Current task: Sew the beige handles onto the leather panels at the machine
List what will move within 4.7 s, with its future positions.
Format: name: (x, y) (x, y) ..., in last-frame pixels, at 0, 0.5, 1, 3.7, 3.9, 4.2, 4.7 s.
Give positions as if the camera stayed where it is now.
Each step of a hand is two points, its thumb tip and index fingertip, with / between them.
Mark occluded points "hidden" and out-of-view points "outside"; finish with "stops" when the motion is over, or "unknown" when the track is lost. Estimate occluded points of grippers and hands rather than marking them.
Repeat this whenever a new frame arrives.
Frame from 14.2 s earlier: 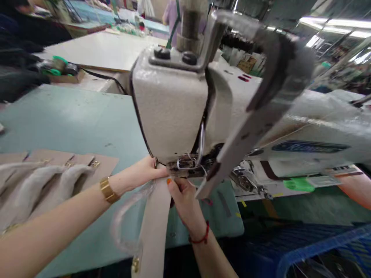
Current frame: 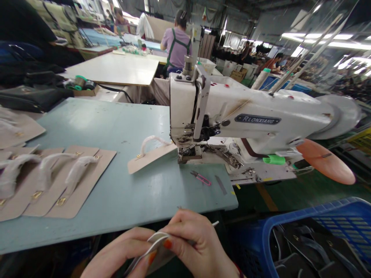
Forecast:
beige leather panel with wrapped handle: (162, 251) (161, 253) (151, 254) (160, 140) stops
right hand: (164, 242)/(150, 240) (163, 244)/(153, 242) (167, 239)/(158, 239) (179, 157)/(175, 172) (179, 156)/(175, 171) (179, 155)/(175, 169) (179, 156)/(172, 169)

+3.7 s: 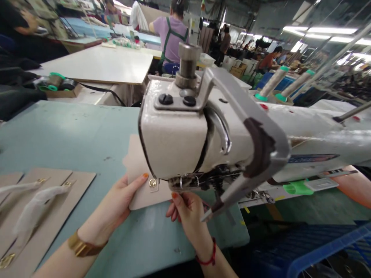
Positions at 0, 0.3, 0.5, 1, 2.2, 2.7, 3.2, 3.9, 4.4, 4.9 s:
beige leather panel with wrapped handle: (139, 181) (139, 181) (139, 181) (139, 181) (139, 181) (139, 181) (139, 181) (143, 174) hidden hidden
beige leather panel with wrapped handle: (146, 176) (148, 177) (145, 176) (147, 176) (139, 169) (130, 186) (134, 221) (132, 223) stops
pink-handled thread snips: (204, 207) (204, 207) (204, 207) (204, 207) (204, 207) (204, 207) (206, 205) (209, 202) (164, 189) (213, 210)
left hand: (151, 176)/(152, 174) (154, 171)/(154, 166) (152, 176)/(155, 173) (157, 188)/(152, 198) (154, 184)/(152, 186) (158, 198)/(156, 211) (170, 210)/(170, 203) (135, 176)/(131, 176) unknown
right hand: (174, 191)/(170, 210) (175, 190)/(169, 211) (175, 190)/(170, 207) (174, 191)/(166, 206) (165, 185)/(152, 205) (169, 190)/(166, 210) (177, 189)/(183, 210) (215, 206)/(209, 204) (165, 196)/(168, 192) (211, 211)/(207, 211)

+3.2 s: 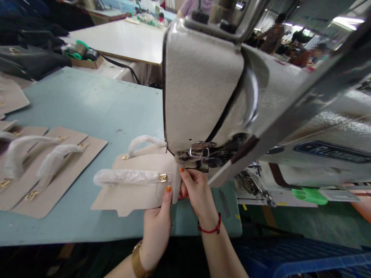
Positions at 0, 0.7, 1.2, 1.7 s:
pink-handled thread snips: (207, 191) (208, 190) (165, 167) (212, 198)
left hand: (171, 186)/(171, 181) (142, 149)/(139, 149) unknown
right hand: (181, 168)/(184, 189) (215, 194)/(208, 192) (168, 173)/(171, 170) (210, 197)/(206, 197)

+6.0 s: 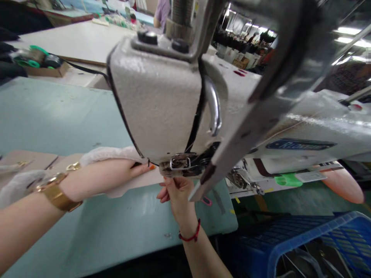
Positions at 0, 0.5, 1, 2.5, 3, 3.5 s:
beige leather panel with wrapped handle: (125, 171) (131, 179) hidden (136, 205) (137, 212) (129, 230)
left hand: (146, 162)/(145, 161) (154, 185)/(163, 185) unknown
right hand: (165, 172)/(159, 187) (165, 173)/(160, 189) (172, 199)/(166, 214) (174, 213)/(172, 225) (164, 185)/(154, 177) (159, 183)/(155, 199)

